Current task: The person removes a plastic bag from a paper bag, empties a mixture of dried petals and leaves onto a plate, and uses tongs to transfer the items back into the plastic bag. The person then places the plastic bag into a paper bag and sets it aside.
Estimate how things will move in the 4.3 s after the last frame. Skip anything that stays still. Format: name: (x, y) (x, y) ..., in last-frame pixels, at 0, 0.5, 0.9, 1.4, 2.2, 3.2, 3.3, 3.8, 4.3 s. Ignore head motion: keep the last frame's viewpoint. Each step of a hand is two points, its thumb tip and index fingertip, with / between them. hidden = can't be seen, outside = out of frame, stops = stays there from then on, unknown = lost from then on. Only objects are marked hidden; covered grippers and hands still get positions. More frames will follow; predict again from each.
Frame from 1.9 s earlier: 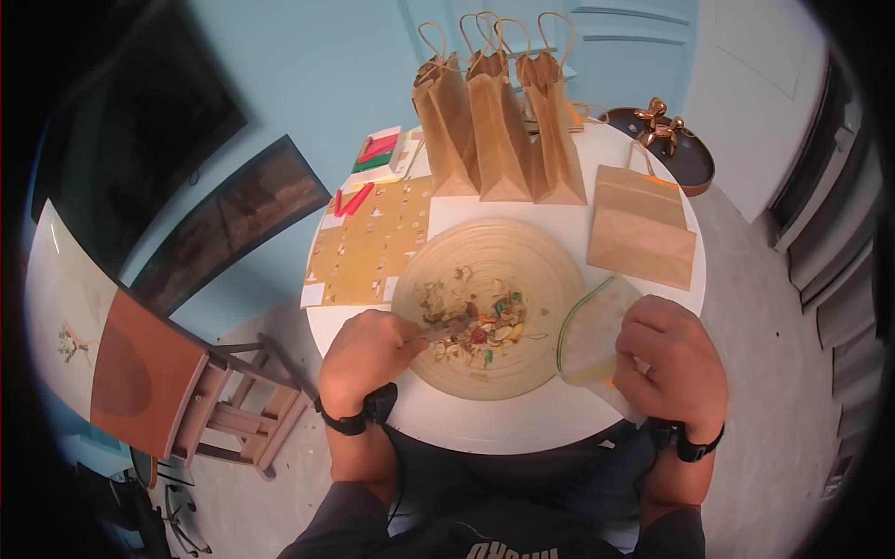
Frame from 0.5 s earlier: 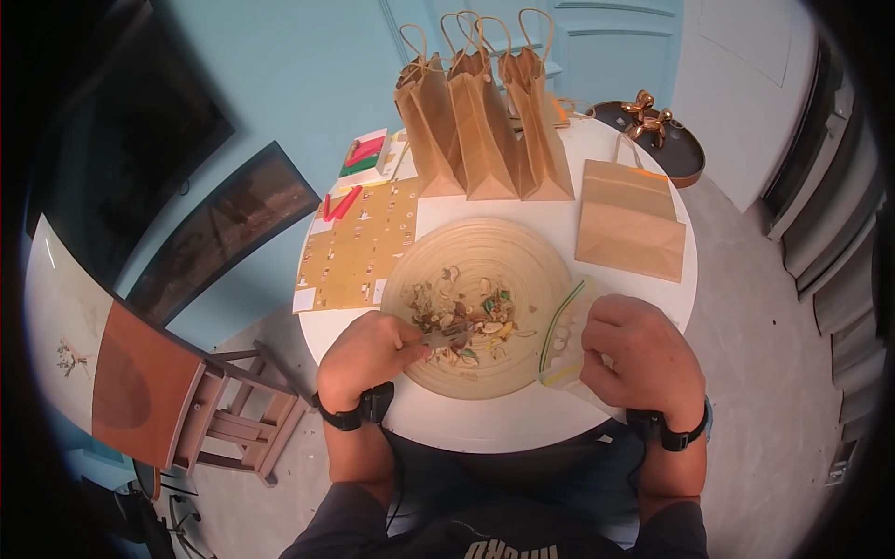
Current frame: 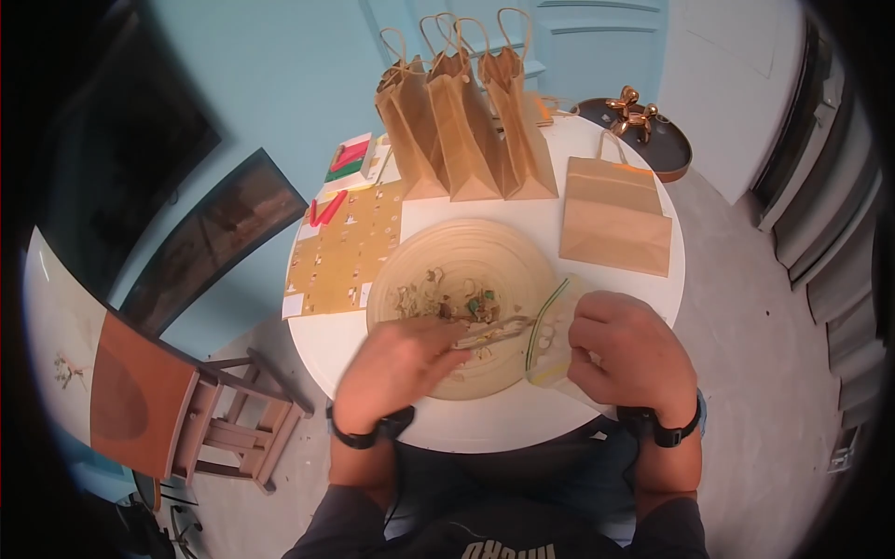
metal tongs: (484, 334) (415, 339) (414, 329) (499, 331) (404, 336) (409, 352) (419, 344) (422, 336) (429, 332)
left hand: (463, 357)/(459, 338) (408, 353)/(395, 345) (402, 347)/(391, 344) (489, 357)/(482, 335) (398, 351)/(389, 341) (403, 368)/(392, 351) (405, 366)/(397, 352) (416, 356)/(403, 341) (420, 352)/(409, 342)

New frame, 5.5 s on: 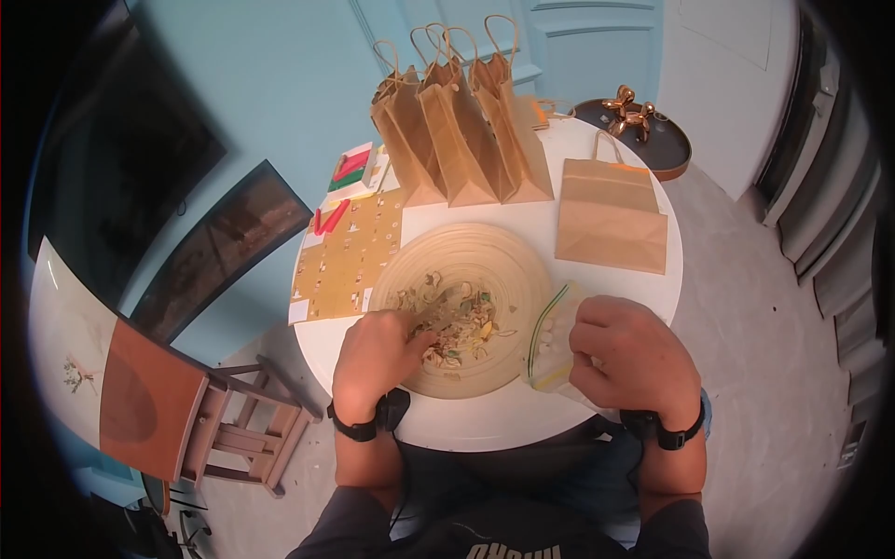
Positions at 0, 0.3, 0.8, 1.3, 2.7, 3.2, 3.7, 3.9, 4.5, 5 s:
metal tongs: (431, 313) (437, 321) (473, 340) (437, 315) (412, 304) (408, 334) (434, 331) (495, 338) (432, 305) (415, 323)
clear zip bag with orange dots: (557, 344) (558, 343) (560, 343) (559, 343) (559, 345) (554, 345) (554, 347) (562, 345) (617, 293) (613, 341)
left hand: (431, 340)/(416, 335) (429, 339)/(416, 338) (464, 361)/(449, 344) (434, 330)/(422, 327) (408, 319)/(396, 320) (401, 355)/(388, 349) (425, 354)/(415, 345) (482, 365)/(470, 347) (449, 333)/(422, 295) (546, 326)/(552, 315)
right hand: (584, 357)/(600, 357) (585, 358)/(601, 357) (586, 356)/(601, 355) (584, 357)/(601, 357) (583, 360)/(600, 357) (579, 358)/(595, 358) (578, 358)/(594, 357) (582, 354)/(599, 351) (647, 323)/(655, 321) (667, 282)/(686, 254)

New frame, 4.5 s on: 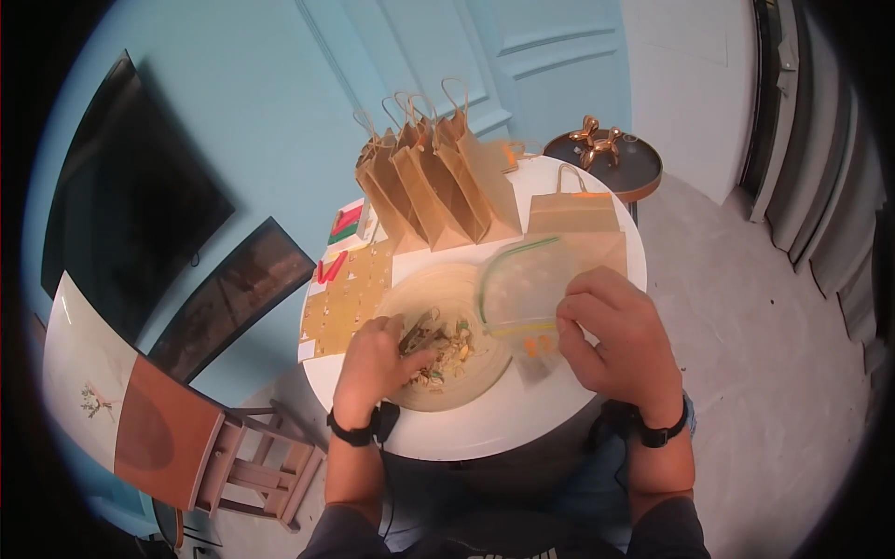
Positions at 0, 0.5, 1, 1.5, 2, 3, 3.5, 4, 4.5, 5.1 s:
metal tongs: (417, 335) (403, 351) stops
clear zip bag with orange dots: (534, 300) (548, 343) (573, 381) (662, 333) (647, 336) (684, 361) (636, 415) (552, 427) (532, 410) (635, 479)
brown paper bag with orange strip: (576, 226) (576, 226) (576, 226) (578, 241) (570, 287) (567, 312) (563, 329) (482, 423) (500, 407) (510, 399)
left hand: (428, 355)/(404, 325) (496, 338)/(503, 330) (567, 330)/(565, 319) (577, 251)/(575, 240) (513, 337)/(511, 337) (486, 388)/(478, 384) (499, 410)/(505, 396) (480, 455)/(502, 415) (490, 427)/(490, 406) (403, 400)/(401, 419)
right hand: (567, 323)/(571, 319) (580, 286)/(593, 260) (625, 344)/(625, 328) (702, 288)/(689, 273) (690, 284)/(675, 303) (704, 245)/(660, 239) (684, 310)/(636, 330) (527, 403)/(547, 414) (509, 420)/(532, 429) (650, 402)/(665, 417)

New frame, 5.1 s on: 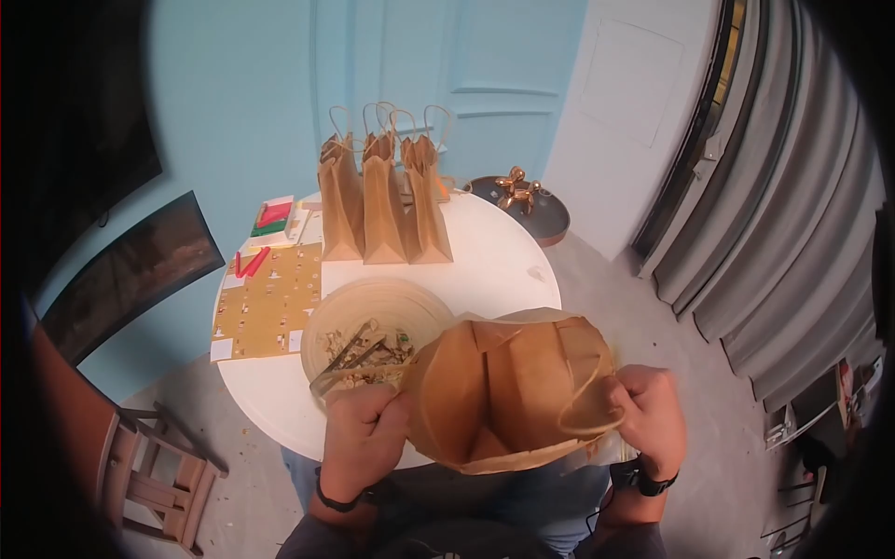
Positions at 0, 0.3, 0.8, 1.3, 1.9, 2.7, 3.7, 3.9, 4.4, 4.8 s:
clear zip bag with orange dots: (607, 444) (611, 463) (645, 448) (675, 402) (558, 397) (566, 401) (608, 416) (590, 413) (569, 454) (564, 426)
brown paper bag with orange strip: (506, 391) (536, 405) (548, 412) (514, 399) (529, 399) (539, 380) (526, 406) (522, 390) (533, 406) (527, 419)
left hand: (403, 399)/(398, 420) (484, 406)/(466, 427) (577, 414)/(561, 424) (563, 429)/(567, 412) (510, 416)/(517, 384) (477, 390)/(473, 403) (490, 408)/(477, 427) (511, 425)/(496, 438) (526, 453)/(531, 441) (486, 427)/(479, 432)
right hand: (610, 386)/(619, 398) (598, 412)/(608, 421) (653, 427)/(653, 444) (763, 376)/(742, 389) (622, 417)/(613, 411) (629, 400)/(622, 409) (670, 386)/(659, 404) (663, 386)/(649, 400) (595, 470)/(586, 447) (595, 445)/(594, 416)

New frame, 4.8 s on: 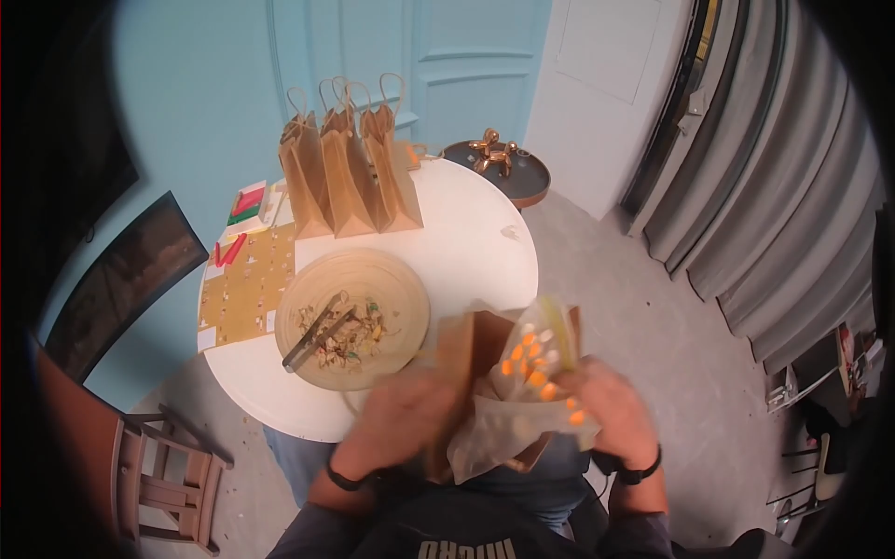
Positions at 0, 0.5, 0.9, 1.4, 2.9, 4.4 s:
clear zip bag with orange dots: (529, 391) (547, 384) (545, 383) hidden hidden hidden
brown paper bag with orange strip: (487, 384) (501, 391) (498, 379) (498, 374) (446, 164) (430, 168)
left hand: (442, 393)/(438, 399) (434, 389)/(419, 405) (423, 387)/(414, 406) (422, 378)/(414, 403) (404, 401)/(398, 390) (343, 358)/(334, 351)
right hand: (565, 412)/(559, 380) (590, 410)/(580, 366) (601, 395)/(589, 349) (580, 384)/(566, 360) (464, 138)/(473, 150) (506, 236)/(507, 252)

